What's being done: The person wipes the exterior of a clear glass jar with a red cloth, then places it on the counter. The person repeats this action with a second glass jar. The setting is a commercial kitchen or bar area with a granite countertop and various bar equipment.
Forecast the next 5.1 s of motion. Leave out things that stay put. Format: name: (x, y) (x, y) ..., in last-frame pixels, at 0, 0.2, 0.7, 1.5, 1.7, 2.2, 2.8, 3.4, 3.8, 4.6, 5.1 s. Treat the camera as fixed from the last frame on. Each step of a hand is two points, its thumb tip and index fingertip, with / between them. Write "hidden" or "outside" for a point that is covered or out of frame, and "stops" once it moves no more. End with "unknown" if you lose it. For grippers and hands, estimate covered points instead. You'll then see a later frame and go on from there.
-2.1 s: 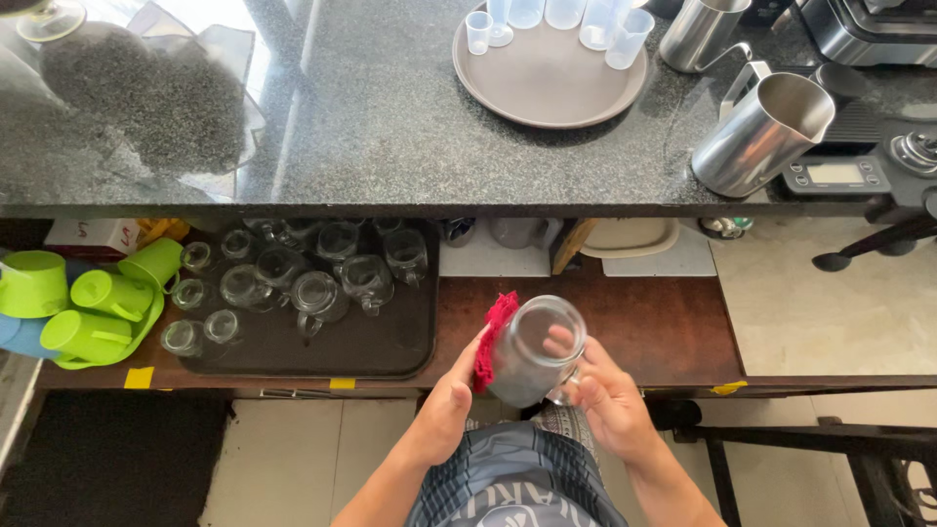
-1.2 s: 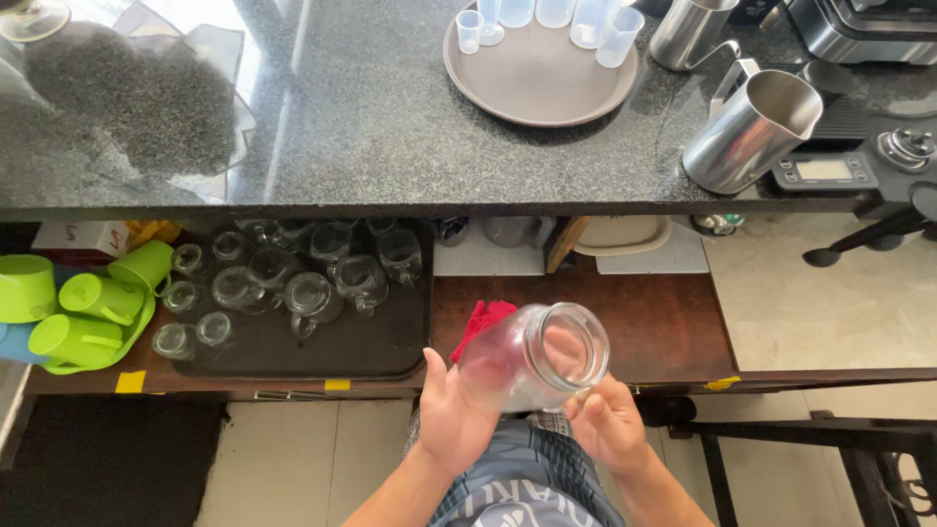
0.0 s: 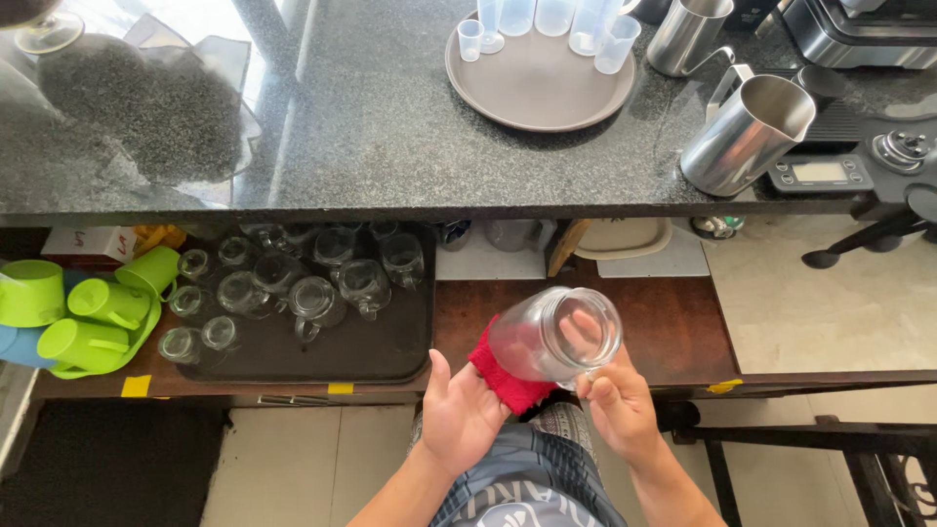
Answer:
clear glass mason jar with handle: (553, 337) (527, 368) (527, 365) (548, 337) (547, 336) (524, 358) (523, 355) (501, 412) (508, 401) (538, 373) (536, 372)
red cloth: (507, 372) (485, 342) (482, 341) (484, 342) (492, 340) (491, 363) (492, 359) (468, 378) (463, 386) (487, 382) (480, 384)
left hand: (429, 347)/(509, 336) (427, 343)/(499, 324) (428, 343)/(498, 327) (485, 365)/(484, 322) (530, 419)/(496, 344) (508, 387)/(485, 332) (508, 380)/(477, 320) (448, 369)/(512, 341) (457, 375)/(498, 338) (485, 384)/(497, 331) (503, 411)/(499, 340)
right hand: (605, 386)/(576, 388) (589, 404)/(556, 407) (589, 394)/(563, 411) (598, 377)/(575, 398) (575, 380)/(556, 402) (554, 397)/(535, 417) (553, 397)/(537, 421) (570, 427)/(559, 455) (580, 409)/(565, 437) (599, 391)/(555, 371) (600, 386)/(565, 395)

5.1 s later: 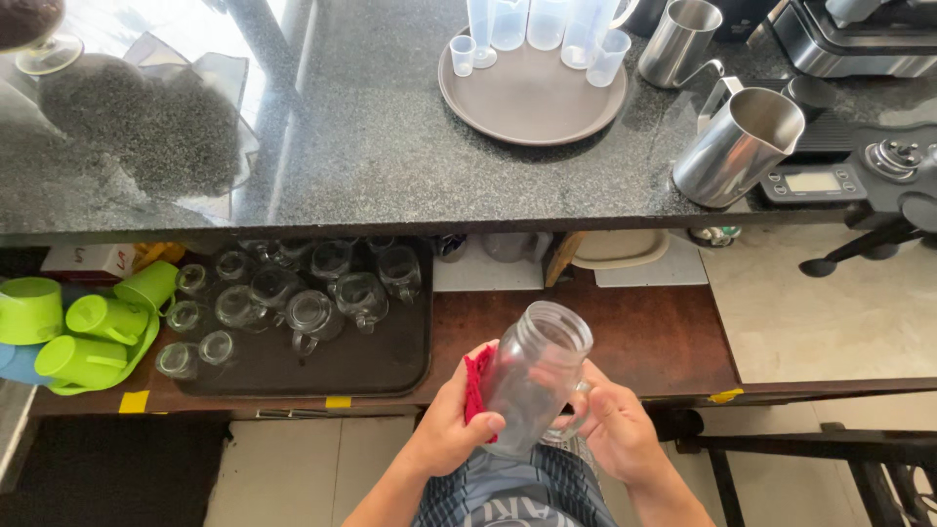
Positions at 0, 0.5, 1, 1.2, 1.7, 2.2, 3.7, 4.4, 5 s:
clear glass mason jar with handle: (533, 378) (531, 380) (520, 401) (531, 396) (544, 363) (535, 377) (566, 375) (553, 388) (551, 363)
red cloth: (477, 389) (473, 378) (509, 389) (485, 377) (508, 356) (500, 365) (522, 405) (500, 365) (535, 403)
left hand: (499, 416)/(496, 345) (477, 364)/(499, 378) (527, 419)/(506, 350) (501, 393)/(474, 320) (517, 378)/(488, 302) (494, 385)/(486, 353) (523, 415)/(514, 397) (496, 370)/(492, 362) (540, 415)/(529, 405)
right hand: (597, 391)/(563, 401) (555, 432)/(540, 353) (527, 419)/(528, 358) (550, 426)/(554, 346) (557, 393)/(564, 315) (544, 399)/(565, 332) (585, 407)/(584, 332) (576, 420)/(573, 340) (569, 387)/(583, 321)

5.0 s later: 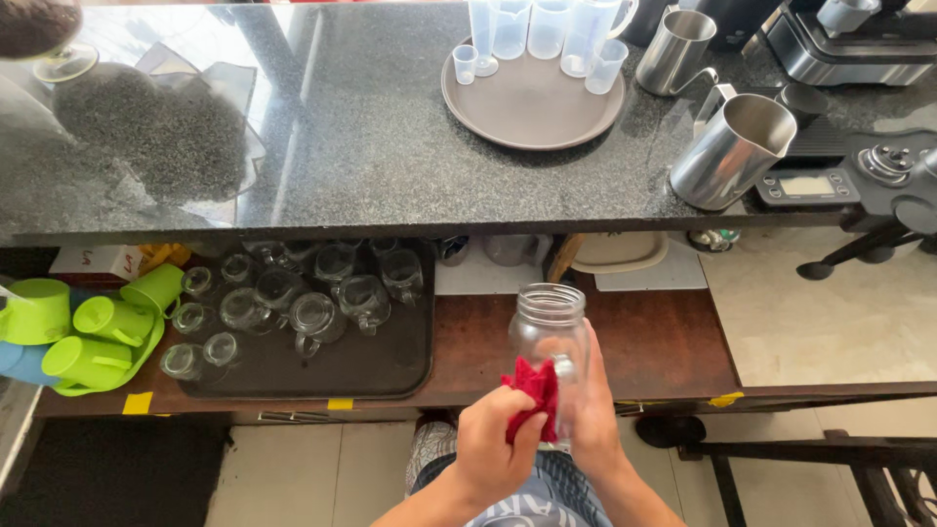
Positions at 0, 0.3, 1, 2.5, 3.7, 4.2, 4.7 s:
clear glass mason jar with handle: (549, 362) (533, 371) (530, 377) (526, 400) (532, 352) (434, 297) (329, 249)
red cloth: (533, 398) (508, 369) (515, 376) (485, 351) (476, 370) (392, 307) (315, 248)
left hand: (538, 410)/(527, 400) (516, 381)/(504, 371) (517, 390)/(517, 375) (478, 346)/(489, 333) (477, 380)/(466, 355) (390, 304)/(388, 291) (307, 243)/(310, 233)
right hand: (566, 384)/(580, 321) (541, 393)/(571, 326) (550, 395)/(562, 329) (562, 437)/(542, 343) (548, 392)/(564, 310) (471, 337)/(476, 260) (363, 309)/(366, 228)

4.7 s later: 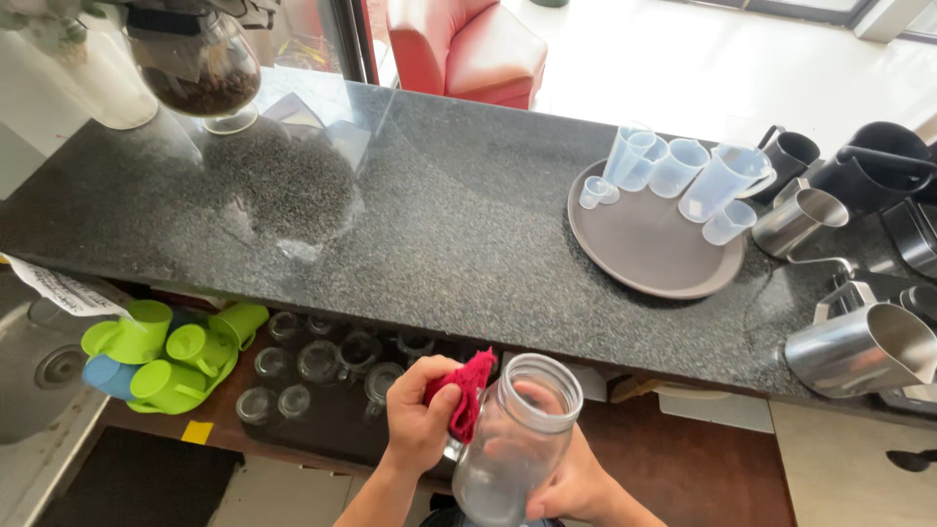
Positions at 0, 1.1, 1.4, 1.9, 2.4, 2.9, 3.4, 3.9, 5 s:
clear glass mason jar with handle: (515, 442) (493, 218) (492, 178) (498, 124) (497, 109) stops
red cloth: (463, 394) (401, 299) (402, 296) (405, 296) (416, 299) (422, 302) (417, 302) (389, 347) (294, 380)
left hand: (456, 386)/(460, 376) (393, 292)/(395, 281) (394, 291)/(395, 280) (401, 296)/(399, 280) (413, 305)/(406, 283) (418, 310)/(412, 290) (414, 308)/(409, 287) (373, 333)/(382, 327) (295, 397)/(276, 367)
right hand: (536, 511)/(513, 382) (448, 238)/(516, 188) (450, 198)/(515, 150) (457, 142)/(517, 98) (459, 128)/(519, 82) (461, 125)/(521, 80) (470, 146)/(533, 95) (475, 190)/(486, 164) (397, 384)/(379, 350)

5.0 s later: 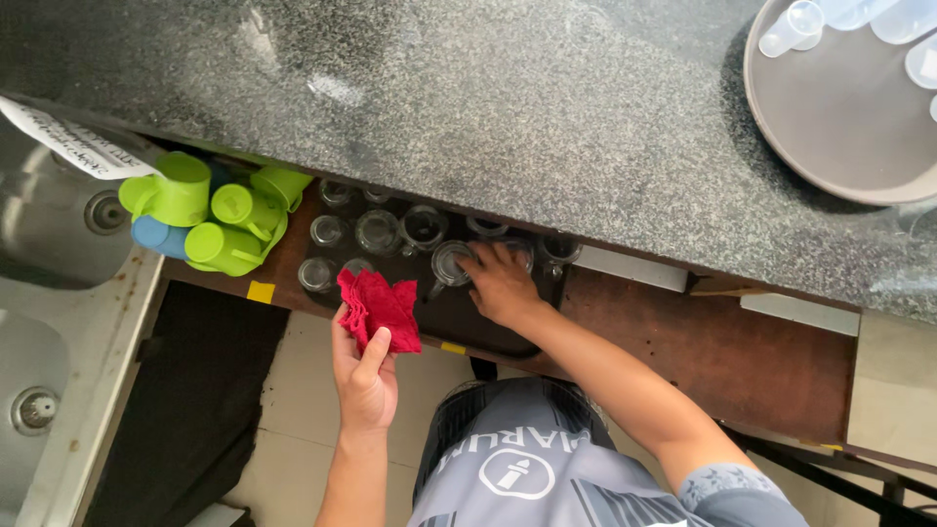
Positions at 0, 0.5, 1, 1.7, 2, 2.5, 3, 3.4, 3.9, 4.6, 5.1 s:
red cloth: (379, 309) (376, 320) (394, 315) (457, 305) (477, 304) (546, 318) (789, 370) outside outside outside outside
clear glass mason jar with handle: (558, 250) (558, 250) (558, 250) (594, 303) (624, 318) (841, 466) outside outside outside outside outside
small round glass mug: (452, 263) (457, 284) (462, 312) (475, 319) stops
left hand: (384, 331)/(357, 289) (379, 340)/(355, 300) (394, 336)/(374, 293) (450, 320)/(442, 282) (470, 318)/(463, 278) (538, 316)/(544, 297) (794, 406)/(797, 367) outside outside outside outside
right hand: (477, 296)/(459, 258) (465, 309)/(453, 254) (486, 338)/(452, 280) (547, 296)/(571, 257) (553, 304)/(569, 270) (656, 394)/(706, 360) (927, 521)/(863, 410) outside outside outside outside

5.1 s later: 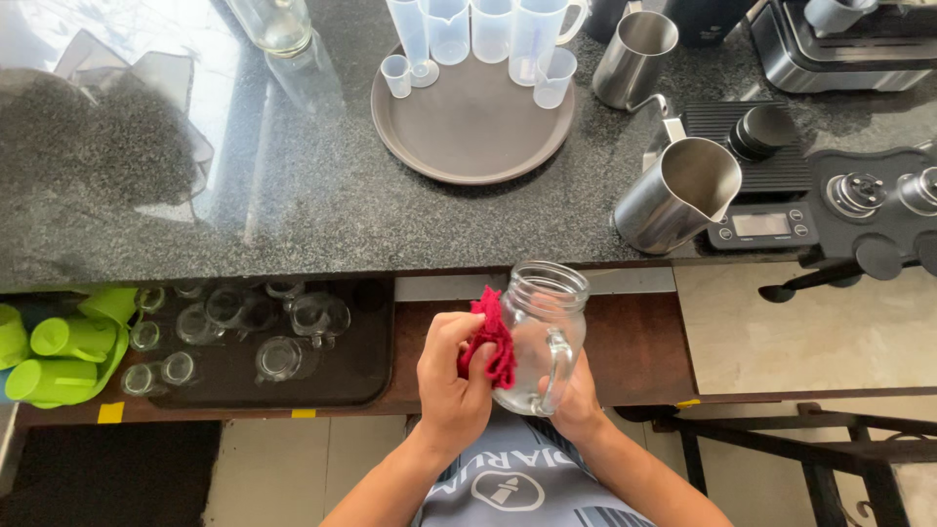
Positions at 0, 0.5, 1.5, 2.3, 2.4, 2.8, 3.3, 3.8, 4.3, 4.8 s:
red cloth: (490, 340) (524, 367) (519, 353) (520, 360) (507, 359) (446, 358) (370, 376) (357, 378) (339, 368) (334, 373)
clear glass mason jar with handle: (539, 338) (555, 340) (564, 343) (568, 345) (553, 356) (498, 350) (427, 360) (408, 359) (387, 355) (382, 359)
left hand: (487, 342)/(482, 318) (532, 378)/(523, 359) (526, 357)/(515, 344) (528, 366)/(516, 352) (514, 363)/(503, 347) (457, 365)/(440, 352) (384, 380)/(363, 368) (364, 381)/(350, 369) (341, 370)/(333, 359) (338, 376)/(326, 374)
right hand: (545, 383)/(530, 306) (569, 394)/(556, 311) (537, 385)/(575, 305) (540, 382)/(579, 310) (526, 403)/(562, 318) (468, 395)/(517, 312) (392, 401)/(451, 323) (377, 399)/(433, 323) (354, 398)/(410, 321) (352, 403)/(408, 326)

